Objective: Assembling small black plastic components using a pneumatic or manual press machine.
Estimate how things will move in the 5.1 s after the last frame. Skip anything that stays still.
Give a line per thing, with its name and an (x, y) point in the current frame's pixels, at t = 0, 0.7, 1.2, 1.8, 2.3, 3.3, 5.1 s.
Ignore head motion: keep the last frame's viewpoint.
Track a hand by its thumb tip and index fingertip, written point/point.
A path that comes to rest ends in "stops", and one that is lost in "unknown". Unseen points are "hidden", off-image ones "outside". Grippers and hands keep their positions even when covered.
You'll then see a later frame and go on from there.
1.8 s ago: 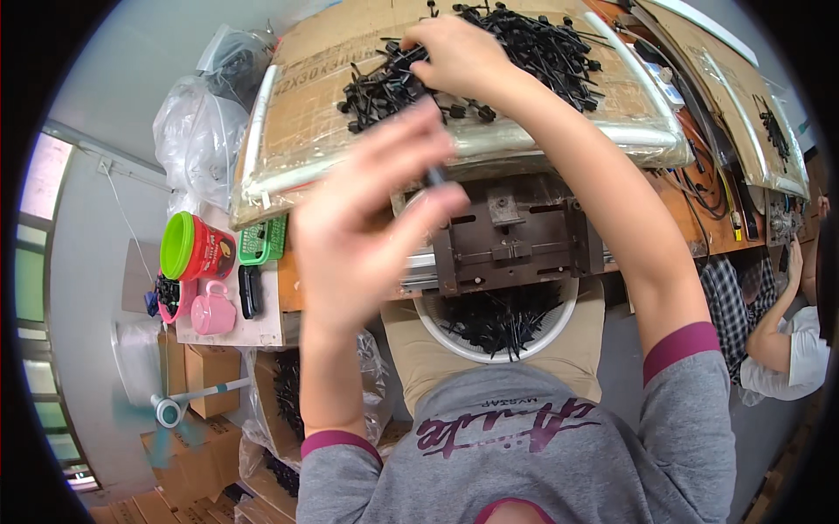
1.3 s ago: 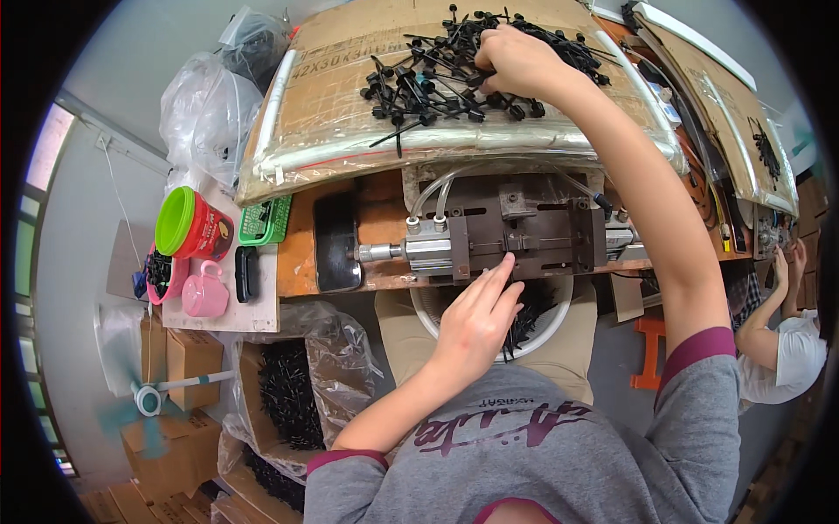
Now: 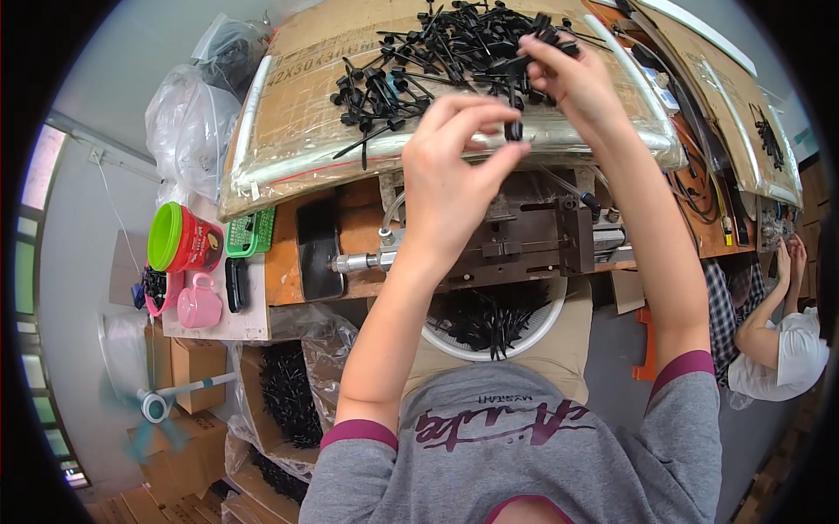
black plastic stem with cap: (514, 126) (505, 243) (501, 238) (503, 257) (494, 295) hidden hidden
bunch of black plastic stems: (540, 47) (517, 69) (595, 82) (613, 173) (602, 183) (568, 180) (544, 280)
left hand: (511, 144)/(503, 114) (506, 302)/(509, 284) (503, 300)/(507, 276) (508, 299)/(511, 280) (478, 337)/(482, 316) (531, 240)/(535, 207) (533, 287)/(530, 255)
right hand: (522, 45)/(523, 46) (528, 72)/(521, 55) (570, 98)/(572, 82) (576, 171)/(582, 161) (578, 183)/(572, 176) (544, 181)/(535, 181) (541, 269)/(526, 233)

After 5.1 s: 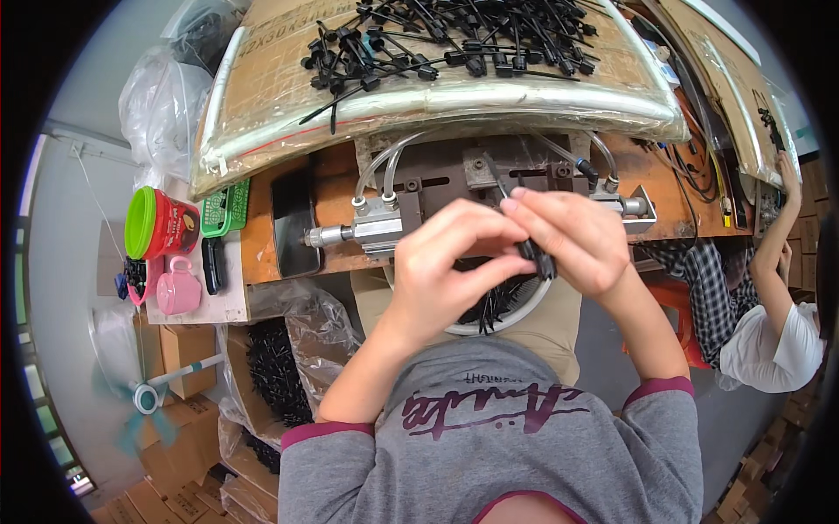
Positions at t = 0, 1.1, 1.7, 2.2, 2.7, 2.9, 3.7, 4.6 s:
black plastic stem with cap: hidden hidden (471, 73) (486, 209) hidden hidden hidden hidden
black plastic stem with cap: hidden hidden hidden (499, 55) (527, 180) (492, 230) hidden hidden
black plastic stem with cap: hidden hidden hidden hidden hidden hidden (380, 45) (485, 211)
black plastic stem with cap: hidden hidden hidden hidden hidden hidden (478, 72) (537, 156)
left hand: (523, 260)/(520, 225) (504, 90)/(504, 71) (501, 79)/(494, 64) (494, 278)/(493, 260) (504, 196)/(494, 171) (458, 32)/(464, 8) (417, 53)/(413, 34) (499, 273)/(495, 246)
right hand: (531, 241)/(515, 200) (514, 279)/(515, 264) (517, 215)/(523, 190) (502, 66)/(509, 51) (533, 216)/(532, 191) (518, 284)/(511, 265) (506, 69)/(499, 53) (537, 201)/(546, 171)

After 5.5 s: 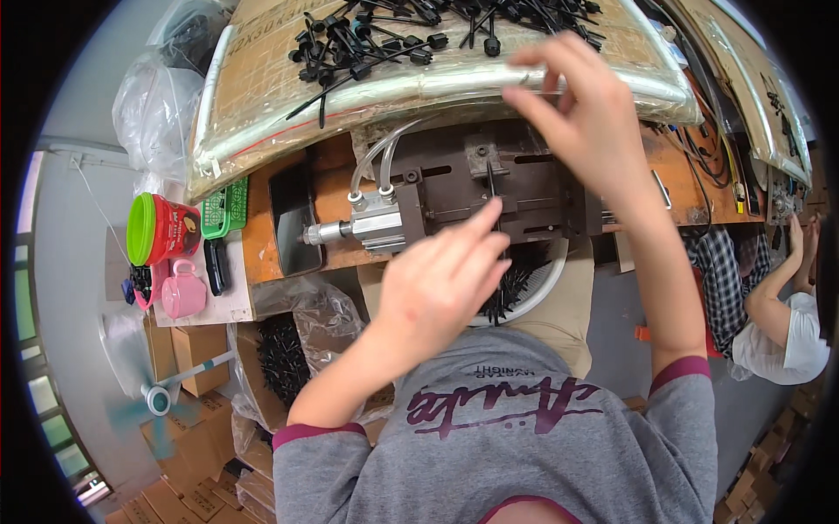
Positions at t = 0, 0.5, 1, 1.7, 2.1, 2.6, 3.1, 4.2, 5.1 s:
black plastic stem with cap: hidden (517, 113) (495, 193) hidden hidden hidden hidden hidden hidden
black plastic stem with cap: hidden hidden hidden (437, 246) (496, 204) (495, 191) hidden hidden hidden
bunch of black plastic stems: hidden hidden hidden hidden hidden hidden hidden (432, 21) (534, 164)
left hand: (496, 263)/(499, 240) (493, 268)/(494, 246) (452, 41)/(422, 28) (442, 269)/(440, 234) (498, 283)/(500, 258) (502, 263)/(499, 245) (424, 84)/(397, 63) (503, 267)/(503, 245) (509, 197)/(507, 154)
right hand: (514, 90)/(525, 67) (524, 158)/(527, 129) (510, 266)/(508, 253) (278, 114)/(312, 23) (415, 46)/(395, 32) outside (531, 260)/(543, 236) (436, 38)/(454, 14) (538, 163)/(522, 122)

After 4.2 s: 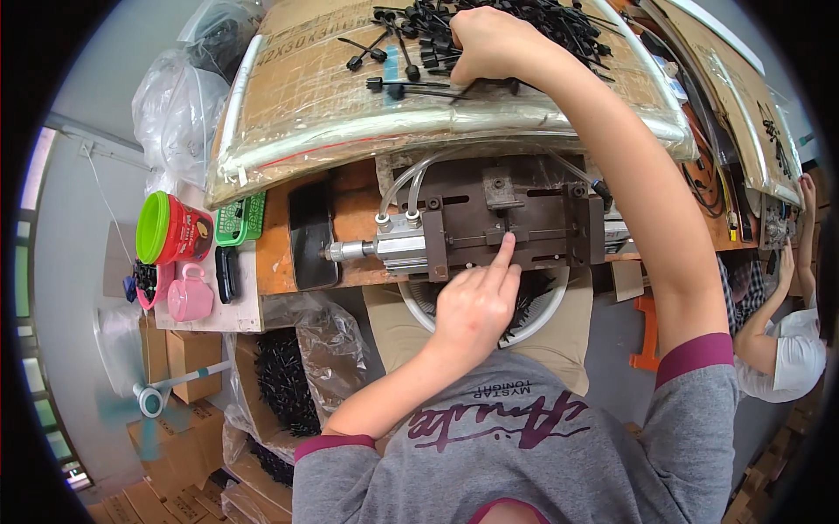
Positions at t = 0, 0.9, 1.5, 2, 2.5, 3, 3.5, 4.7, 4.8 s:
bunch of black plastic stems: (456, 58) (548, 199) (587, 267) (582, 282) (570, 285) (560, 292) hidden hidden hidden
black plastic stem with cap: hidden hidden (504, 225) (508, 243) hidden hidden hidden hidden hidden
left hand: (509, 292)/(511, 272) (526, 228)/(526, 190) (512, 289)/(511, 269) (512, 300)/(514, 277) (536, 301)/(535, 271) (505, 295)/(507, 275) (450, 163)/(457, 140) (508, 289)/(509, 270) (507, 290)/(506, 270)
right hand: (460, 74)/(476, 52) (551, 198)/(541, 162) (583, 257)/(576, 225) (568, 259)/(559, 223) (565, 285)/(562, 257) (535, 329)/(550, 250) (536, 299)/(539, 283) (540, 74)/(530, 59) (549, 75)/(547, 63)

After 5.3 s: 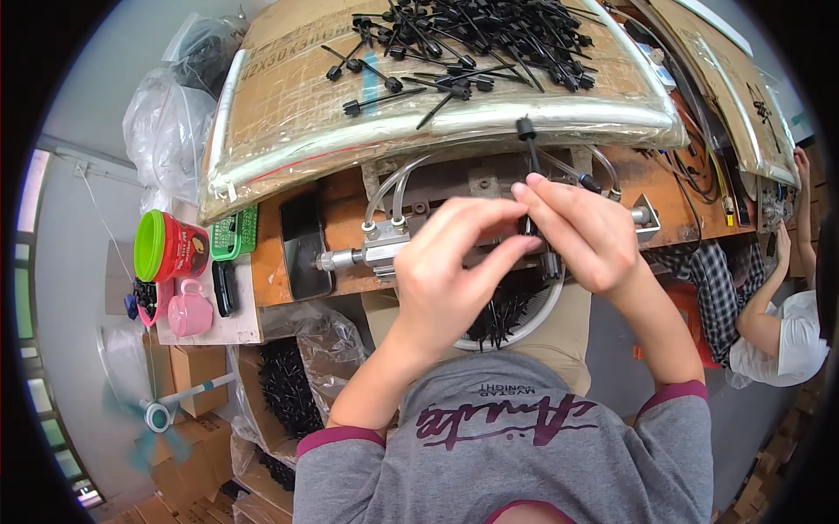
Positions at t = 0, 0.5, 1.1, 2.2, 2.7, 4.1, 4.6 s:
bunch of black plastic stems: (535, 183) (587, 205) (611, 205) hidden hidden hidden hidden
black plastic stem with cap: hidden hidden hidden (451, 116) (494, 228) hidden hidden
bunch of black plastic stems: hidden hidden hidden hidden (448, 76) (588, 244) (604, 210)
left hand: (520, 241)/(517, 206) (504, 289)/(502, 270) (505, 300)/(502, 281) (462, 139)/(451, 107) (494, 295)/(497, 278) (499, 293)/(499, 268) (504, 295)/(503, 277)
right hand: (539, 226)/(529, 185) (589, 200)/(582, 189) (587, 194)/(567, 169) (504, 286)/(508, 268) (475, 68)/(458, 47) (558, 240)/(562, 242) (657, 191)/(553, 200)

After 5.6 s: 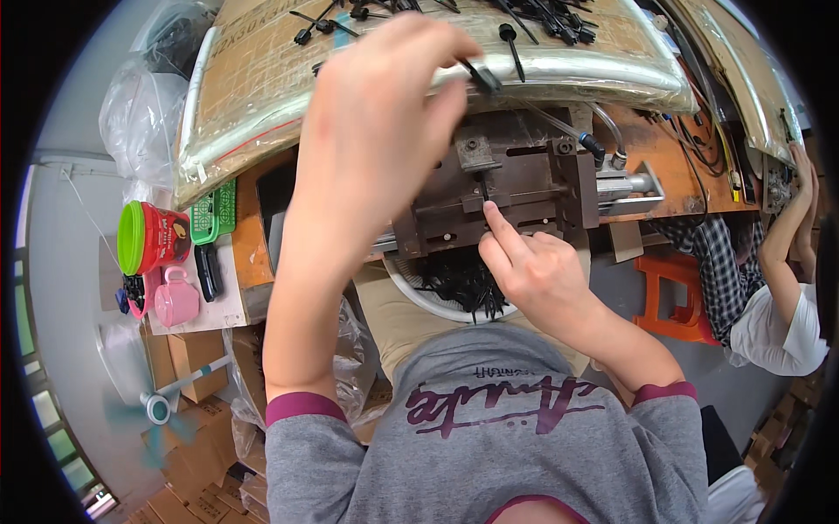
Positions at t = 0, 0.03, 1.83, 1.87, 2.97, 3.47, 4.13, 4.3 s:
black plastic stem with cap: (481, 77) (491, 102) hidden hidden hidden hidden hidden hidden
black plastic stem with cap: hidden hidden (507, 43) (508, 44) (484, 188) hidden hidden hidden
black plastic stem with cap: hidden hidden hidden hidden (502, 37) (504, 55) (486, 190) (485, 188)
left hand: (461, 89)/(458, 57) (475, 117)/(475, 79) (487, 271)/(483, 246) (488, 277)/(487, 253) (490, 39)/(460, 26) (535, 91)/(514, 64) (501, 263)/(495, 244) (498, 262)/(492, 243)
right hand: (503, 262)/(500, 248) (505, 261)/(503, 247) (518, 55)/(513, 42) (518, 56)/(512, 43) (503, 259)/(504, 243) outside (517, 21)/(492, 1) (517, 32)/(496, 12)

